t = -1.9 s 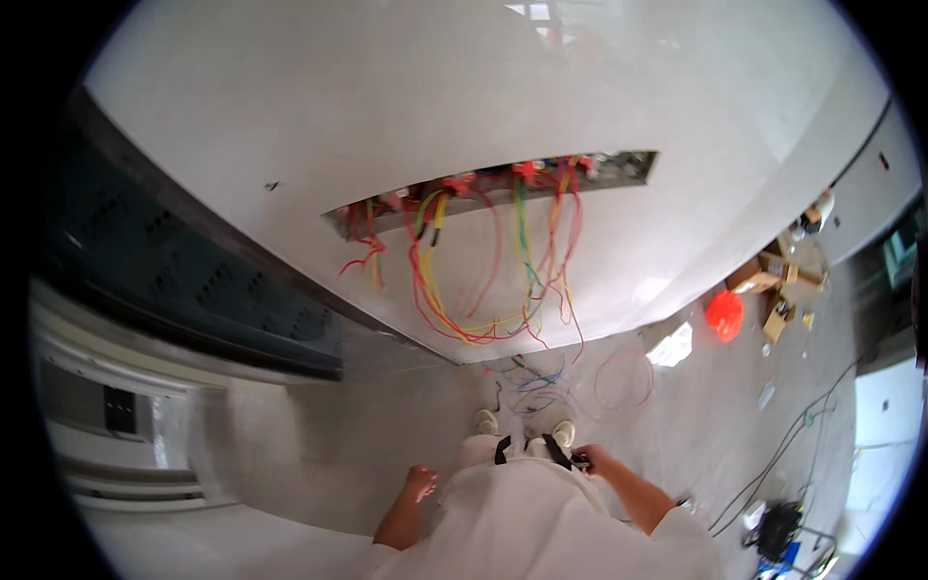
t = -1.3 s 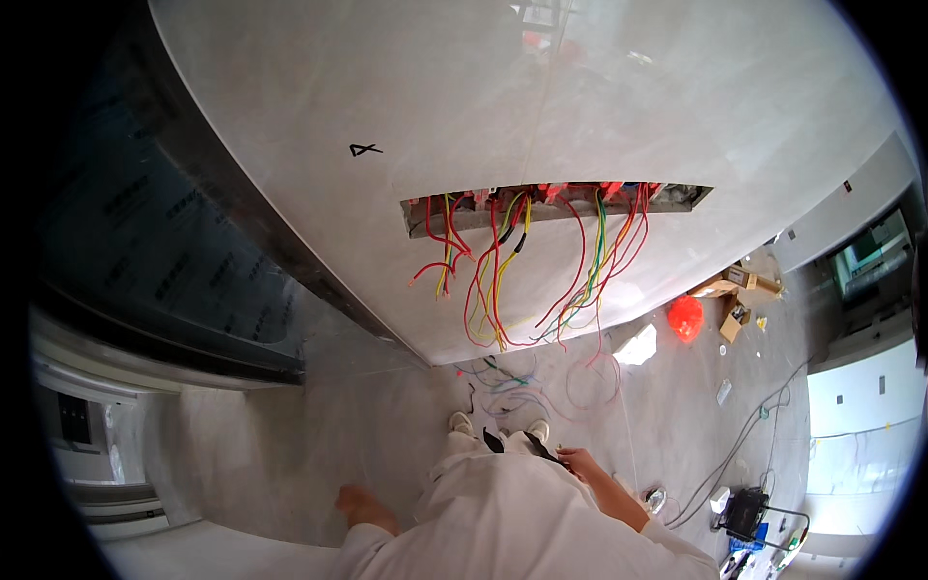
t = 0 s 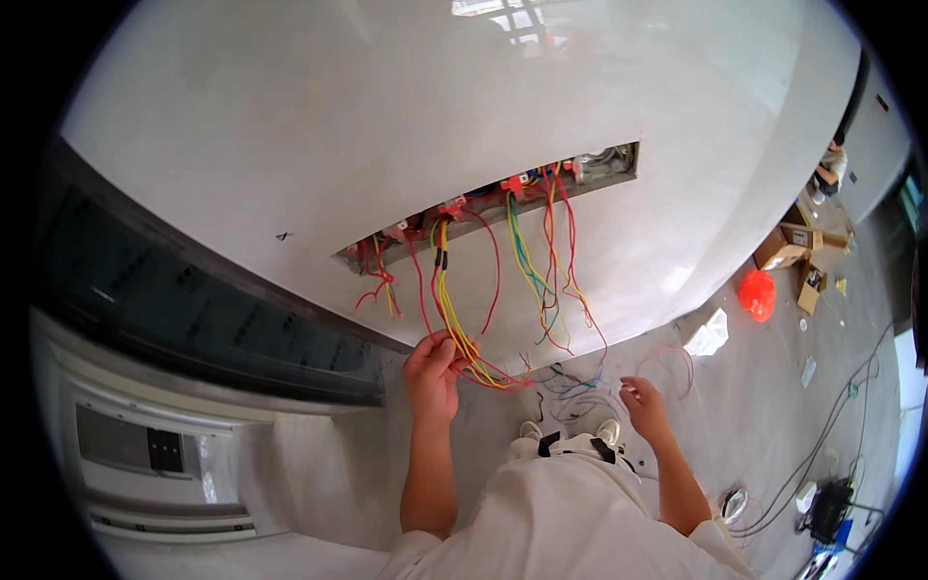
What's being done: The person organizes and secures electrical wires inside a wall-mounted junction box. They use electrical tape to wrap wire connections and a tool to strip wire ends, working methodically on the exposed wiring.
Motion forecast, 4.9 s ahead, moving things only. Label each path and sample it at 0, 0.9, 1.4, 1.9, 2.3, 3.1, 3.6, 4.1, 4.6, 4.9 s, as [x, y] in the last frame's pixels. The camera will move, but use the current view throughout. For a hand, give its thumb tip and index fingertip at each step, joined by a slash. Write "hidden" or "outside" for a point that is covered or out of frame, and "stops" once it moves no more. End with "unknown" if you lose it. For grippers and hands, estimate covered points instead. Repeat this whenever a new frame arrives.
green-handled pliers: hidden hidden hidden hidden hidden hidden hidden [613, 411] [606, 369] [580, 380]
bunch of red and yellow wires: [451, 322] [440, 316] [434, 338] [453, 314] [448, 337] hidden hidden [447, 320] stops
left hand: [446, 344]/[452, 332] [434, 327]/[434, 323] [419, 343]/[424, 332] [456, 340]/[435, 319] [438, 346]/[423, 326] [550, 402]/[551, 399] [554, 400]/[554, 396] [604, 411]/[606, 401] [586, 399]/[586, 386] [483, 366]/[480, 355]
right hand: [625, 395]/[625, 383] [609, 458]/[603, 452] [575, 399]/[566, 391] [595, 443]/[595, 447] [604, 445]/[600, 454] [646, 487]/[646, 486] [636, 488]/[639, 485] [624, 428]/[622, 411] [611, 383]/[589, 368] [583, 362]/[569, 372]

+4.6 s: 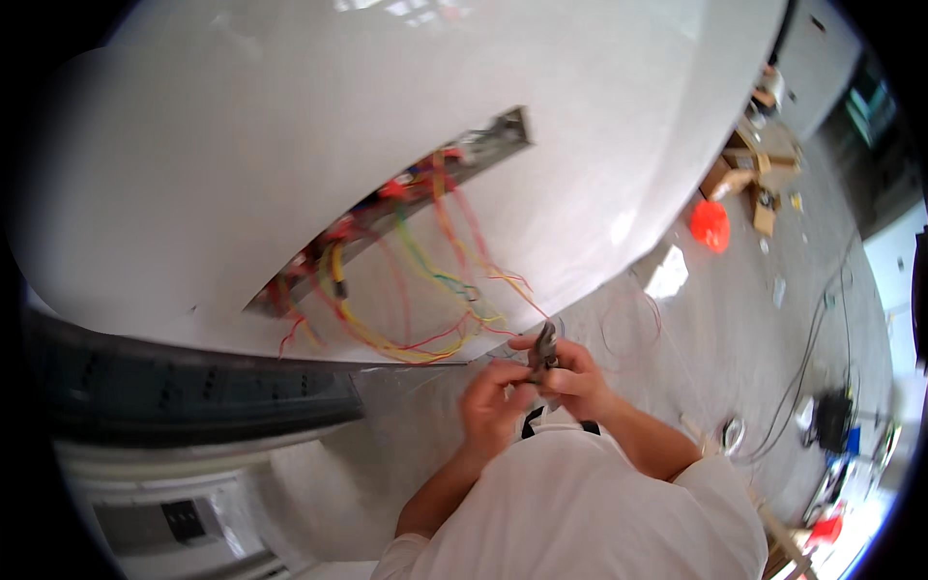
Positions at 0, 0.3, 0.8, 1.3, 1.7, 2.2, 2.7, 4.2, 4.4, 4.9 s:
green-handled pliers: [542, 355] [524, 366] [531, 347] [506, 356] [405, 317] [411, 288] [460, 382] [454, 390] [456, 391] [465, 393]
bunch of red and yellow wires: [365, 332] [365, 332] [369, 301] [393, 313] [381, 317] [386, 318] [382, 336] [378, 346] [381, 344] [377, 332]
left hand: [528, 389]/[525, 376] [415, 377]/[408, 368] [370, 322]/[352, 309] [388, 333]/[388, 323] [380, 344]/[387, 335] [419, 354]/[419, 347] [419, 402]/[418, 392] [437, 415]/[430, 399] stops
right hand: [549, 370]/[526, 356] [523, 347]/[511, 360] [506, 374]/[506, 358] [486, 384]/[490, 376] [387, 340]/[397, 327] [398, 316]/[408, 307] [468, 390]/[477, 380] [483, 386]/[451, 370] [485, 386]/[454, 369] [488, 389]/[479, 378]

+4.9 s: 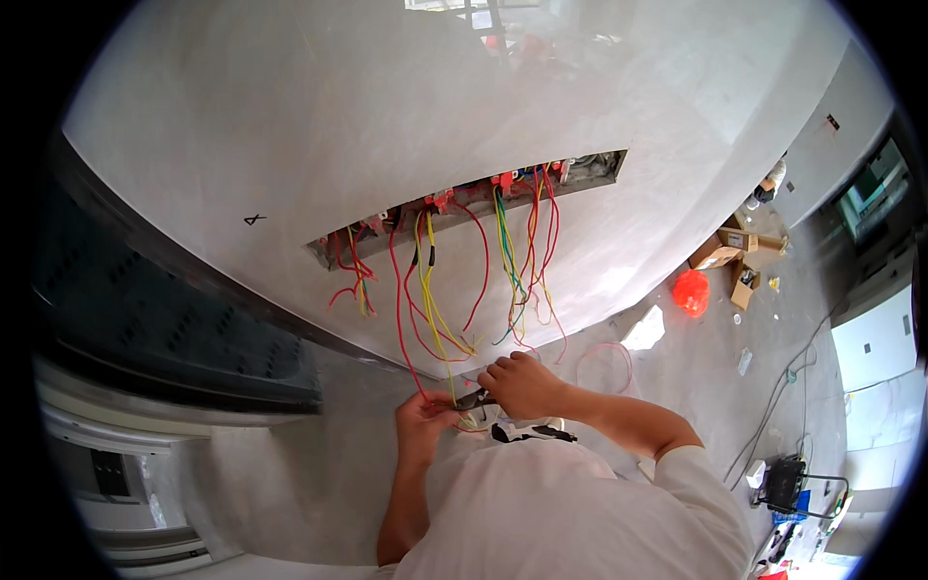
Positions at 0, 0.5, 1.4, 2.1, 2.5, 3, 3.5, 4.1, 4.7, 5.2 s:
green-handled pliers: [478, 397] [568, 394] [580, 445] hidden hidden hidden hidden hidden hidden hidden
roll of black electrical tape: hidden hidden hidden hidden hidden hidden hidden [411, 468] [504, 387] [503, 409]
left hand: [455, 416]/[450, 398] [433, 456]/[430, 451] unknown
right hand: [501, 396]/[495, 384] [563, 401]/[563, 394] [584, 450]/[567, 443] [576, 439]/[573, 430] [577, 425]/[572, 417] [567, 430]/[563, 421] [579, 436]/[578, 425] [558, 415]/[555, 410] [533, 377]/[527, 360] [526, 395]/[523, 381]

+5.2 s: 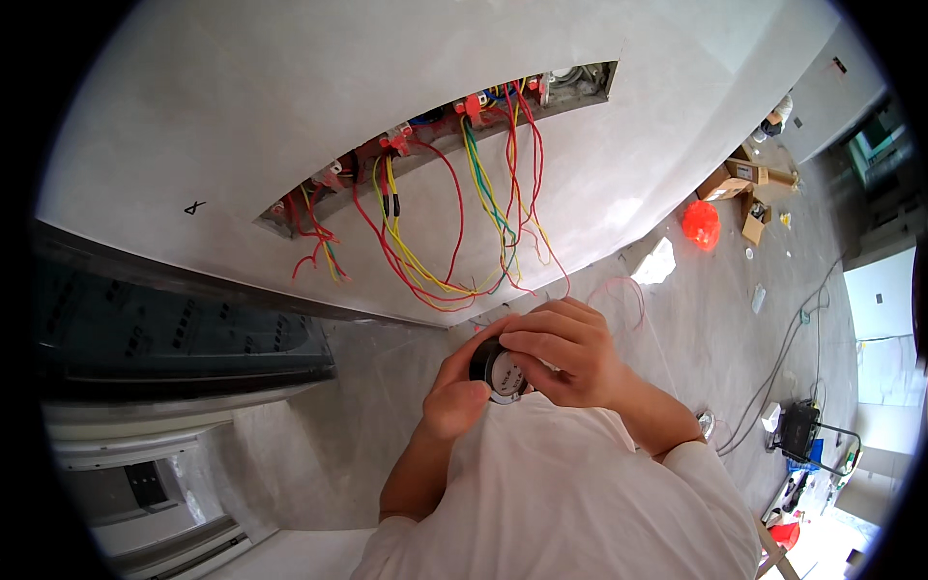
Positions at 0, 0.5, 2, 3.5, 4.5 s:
left hand: [481, 387]/[514, 321] [481, 389]/[521, 339] [500, 382]/[497, 334] [492, 350]/[479, 354] [496, 364]/[484, 360]
right hand: [522, 352]/[515, 338] [529, 362]/[523, 353] [541, 345]/[538, 340] [526, 351]/[529, 346] [529, 360]/[527, 347]

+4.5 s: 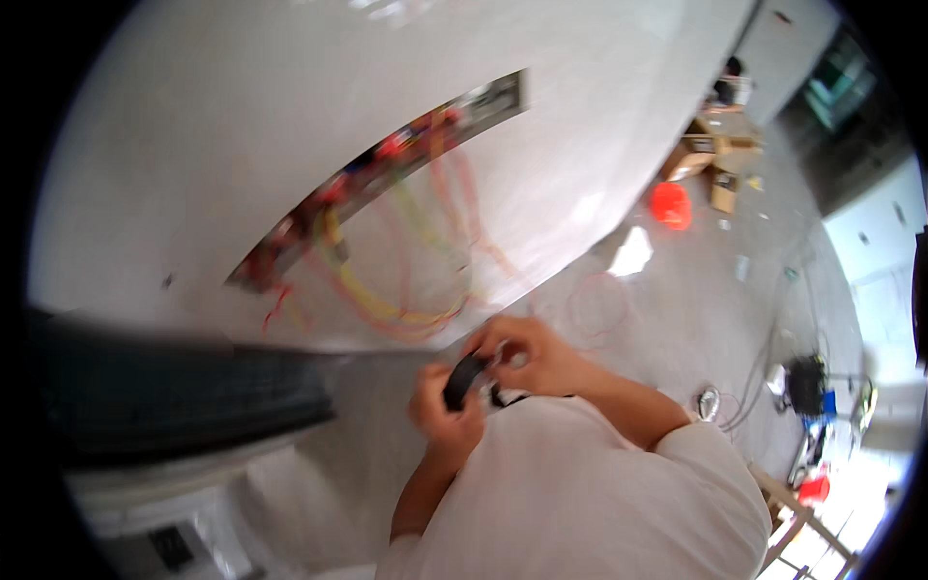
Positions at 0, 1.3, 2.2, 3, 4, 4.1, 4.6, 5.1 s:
roll of black electrical tape: [465, 381] [458, 375] [453, 379] [446, 368] [438, 374] [443, 376] [431, 356] [453, 359]
left hand: [463, 381]/[450, 380] [457, 372]/[445, 373] [457, 373]/[444, 356] [449, 362]/[440, 354] [440, 364]/[418, 367] [443, 368]/[423, 369] [436, 356]/[417, 346] [444, 357]/[431, 334]
right hand: [493, 373]/[487, 360] [495, 352]/[487, 343] [503, 337]/[510, 337] [473, 397]/[468, 363] [479, 367]/[476, 357] [482, 367]/[482, 360] [495, 376]/[499, 371] [503, 402]/[500, 396]

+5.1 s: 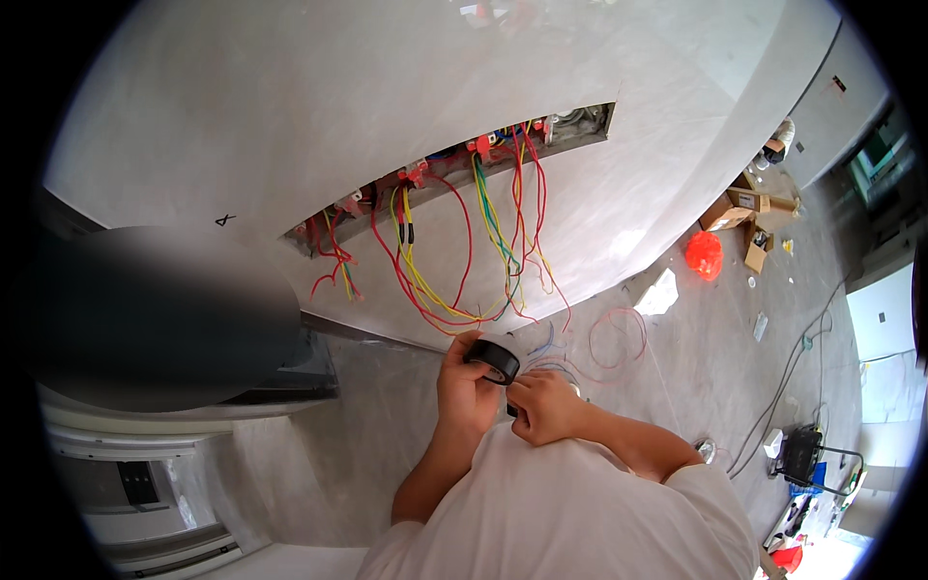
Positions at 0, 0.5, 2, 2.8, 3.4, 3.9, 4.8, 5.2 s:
roll of black electrical tape: [492, 361] [479, 353] [471, 379] [475, 377] [452, 378] [483, 374] [509, 358] [500, 364]
round white paper label: hidden [519, 243] [650, 364] stops
left hand: [483, 357]/[475, 333] [480, 350]/[471, 337] [477, 358]/[485, 356] [486, 360]/[468, 350] [459, 355]/[442, 346] [492, 348]/[491, 340] [518, 391]/[492, 329] [502, 402]/[455, 323]
right hand: [526, 413]/[525, 406] [506, 380]/[496, 345] [502, 400]/[504, 373] [507, 395]/[499, 354] [543, 346]/[541, 328] [518, 385]/[505, 356] [527, 392]/[510, 373] [523, 393]/[505, 371]

